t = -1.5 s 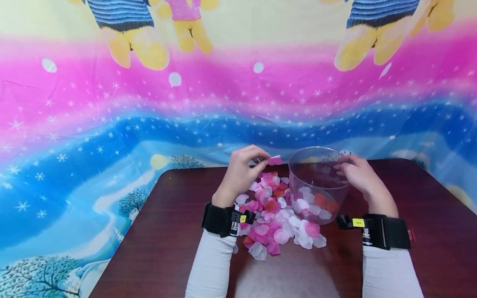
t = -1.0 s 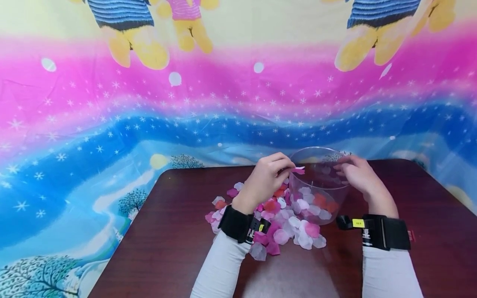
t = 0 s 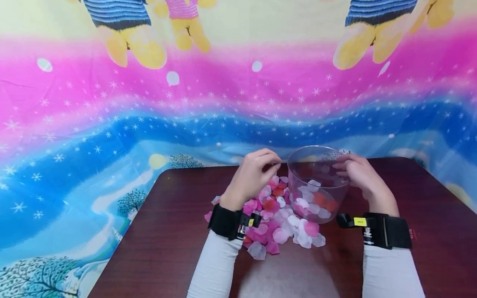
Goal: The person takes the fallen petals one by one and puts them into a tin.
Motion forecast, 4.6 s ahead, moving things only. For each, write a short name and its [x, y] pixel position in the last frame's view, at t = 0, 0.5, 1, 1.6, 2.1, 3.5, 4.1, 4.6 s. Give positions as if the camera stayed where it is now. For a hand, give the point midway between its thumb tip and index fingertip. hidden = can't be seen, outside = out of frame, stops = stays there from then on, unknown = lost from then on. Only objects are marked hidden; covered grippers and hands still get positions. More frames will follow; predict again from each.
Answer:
pink and white fabric petal: hidden hidden hidden hidden hidden [261, 175] [286, 161] [305, 172]
left hand: [282, 166] [259, 159] [248, 182] [249, 202] [252, 209] [261, 173] [284, 164] [303, 174]

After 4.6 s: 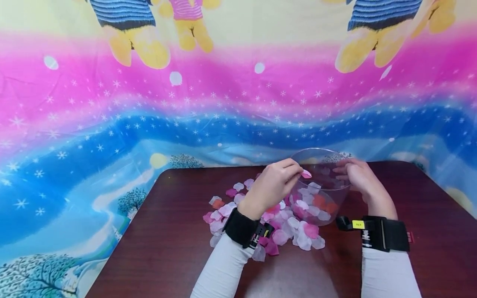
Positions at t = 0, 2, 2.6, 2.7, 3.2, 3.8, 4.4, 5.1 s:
pale pink and white petal bunch: hidden hidden hidden hidden hidden [265, 194] [253, 178] [266, 162]
left hand: [304, 176] [260, 180] [262, 191] [262, 192] [265, 194] [262, 194] [252, 177] [261, 159]

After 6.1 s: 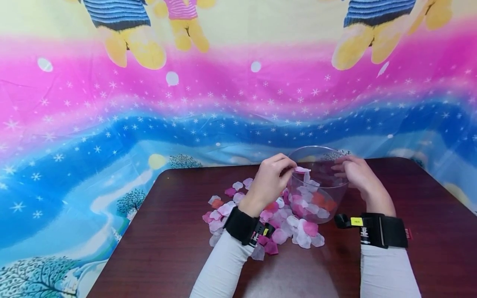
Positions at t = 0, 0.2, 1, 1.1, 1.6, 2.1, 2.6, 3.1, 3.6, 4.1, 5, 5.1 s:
magenta fabric petal: hidden hidden hidden hidden hidden hidden hidden [268, 199] [270, 187] [275, 169] [301, 167] [302, 168]
left hand: [297, 169] [298, 171] [269, 167] [266, 171] [266, 194] [274, 206] [272, 202] [269, 196] [269, 187] [272, 170] [297, 170] [298, 171]

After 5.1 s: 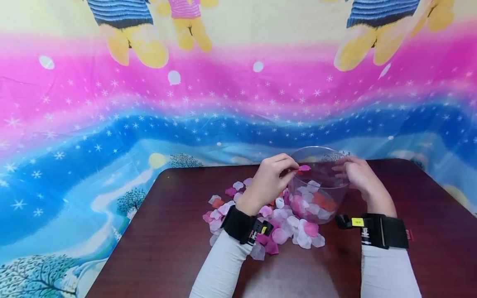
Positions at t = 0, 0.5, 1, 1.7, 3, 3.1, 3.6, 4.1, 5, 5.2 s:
left hand: [299, 172] [303, 175] [303, 175] [292, 169] [288, 197] [288, 198] [284, 201] [283, 200] [274, 186] [271, 182]

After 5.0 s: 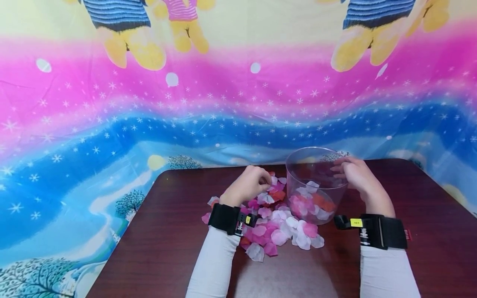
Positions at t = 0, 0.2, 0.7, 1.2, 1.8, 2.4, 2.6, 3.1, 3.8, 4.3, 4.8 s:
bright pink and white petal bunch: [273, 184] [271, 181] [270, 165] [290, 160] [305, 173] hidden hidden hidden hidden hidden hidden
white fabric petal: [269, 199] [269, 199] [269, 199] [269, 199] [269, 199] [269, 199] [269, 199] [269, 199] [271, 204] [268, 199] [266, 186]
left hand: [272, 186] [270, 183] [267, 168] [285, 164] [301, 176] [289, 172] [281, 176] [267, 193] [270, 204] [267, 200] [264, 188]

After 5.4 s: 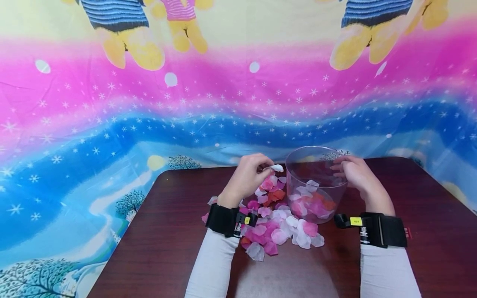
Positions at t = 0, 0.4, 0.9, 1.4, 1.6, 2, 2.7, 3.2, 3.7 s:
white fabric petal: [277, 168] [306, 175] [308, 179] [317, 196] stops
left hand: [275, 170] [301, 174] [306, 175] [305, 176] [300, 173] [275, 164] [270, 187] [270, 205] [270, 206]

